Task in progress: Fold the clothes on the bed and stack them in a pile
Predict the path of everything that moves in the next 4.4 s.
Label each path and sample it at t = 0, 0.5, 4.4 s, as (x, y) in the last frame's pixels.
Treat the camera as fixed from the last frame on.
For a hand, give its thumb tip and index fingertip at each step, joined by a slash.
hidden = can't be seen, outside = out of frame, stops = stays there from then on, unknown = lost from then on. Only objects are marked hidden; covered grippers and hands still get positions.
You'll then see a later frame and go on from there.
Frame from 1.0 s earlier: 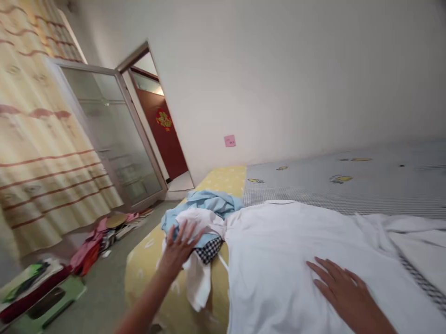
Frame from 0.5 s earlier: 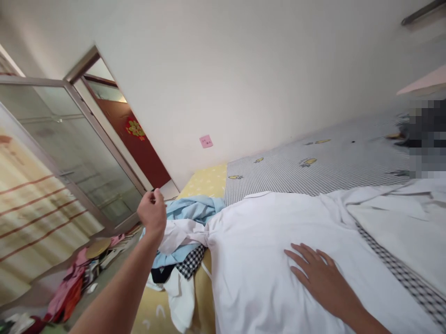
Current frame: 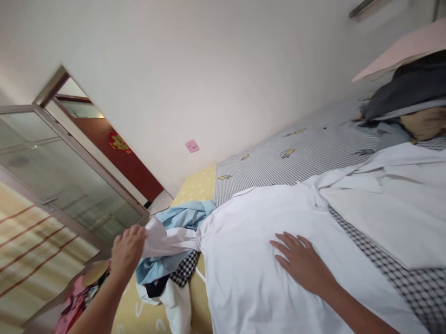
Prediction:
white long-sleeved shirt: (265, 255) (275, 257) (327, 309)
left hand: (145, 236)/(147, 238) (187, 161)/(184, 169) outside
right hand: (279, 253)/(272, 242) (281, 254)/(272, 243) outside

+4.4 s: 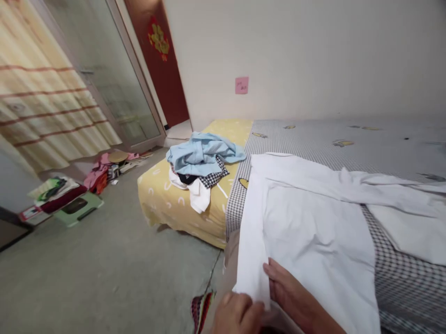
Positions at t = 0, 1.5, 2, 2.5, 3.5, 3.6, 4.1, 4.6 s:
white long-sleeved shirt: (307, 237) hidden (308, 203) (300, 190) (294, 191) (296, 192) stops

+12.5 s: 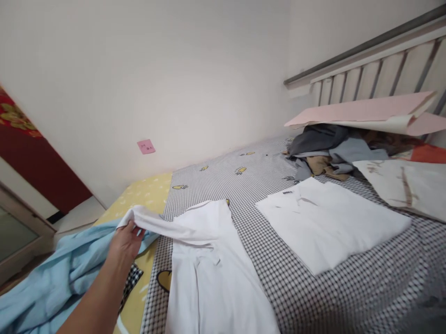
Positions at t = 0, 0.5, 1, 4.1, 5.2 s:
white long-sleeved shirt: hidden outside outside (206, 276) (212, 273)

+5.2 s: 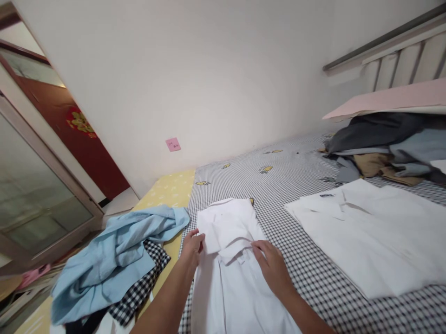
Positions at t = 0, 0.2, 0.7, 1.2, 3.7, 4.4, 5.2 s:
white long-sleeved shirt: (236, 269) (235, 266) (235, 267) (238, 268) outside outside outside
left hand: (203, 236)/(200, 230) (206, 227)/(205, 215) (250, 256)/(245, 239) (248, 255)/(244, 237) outside outside unknown
right hand: (254, 247)/(250, 246) (259, 245)/(258, 254) (251, 253)/(246, 244) (258, 250)/(252, 249) unknown

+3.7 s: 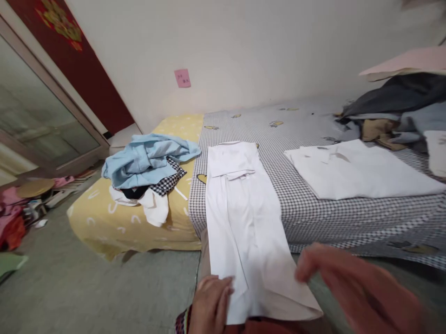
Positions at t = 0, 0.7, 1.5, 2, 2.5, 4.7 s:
white long-sleeved shirt: (245, 223) (243, 221) (245, 221) (239, 219) (242, 218) (233, 190)
left hand: (225, 289)/(234, 281) (215, 284)/(217, 265) (207, 319)/(202, 279) unknown
right hand: (308, 253)/(294, 246) (233, 256)/(234, 243) (228, 270)/(224, 262) (233, 284)/(234, 285) (303, 244)/(289, 231) unknown

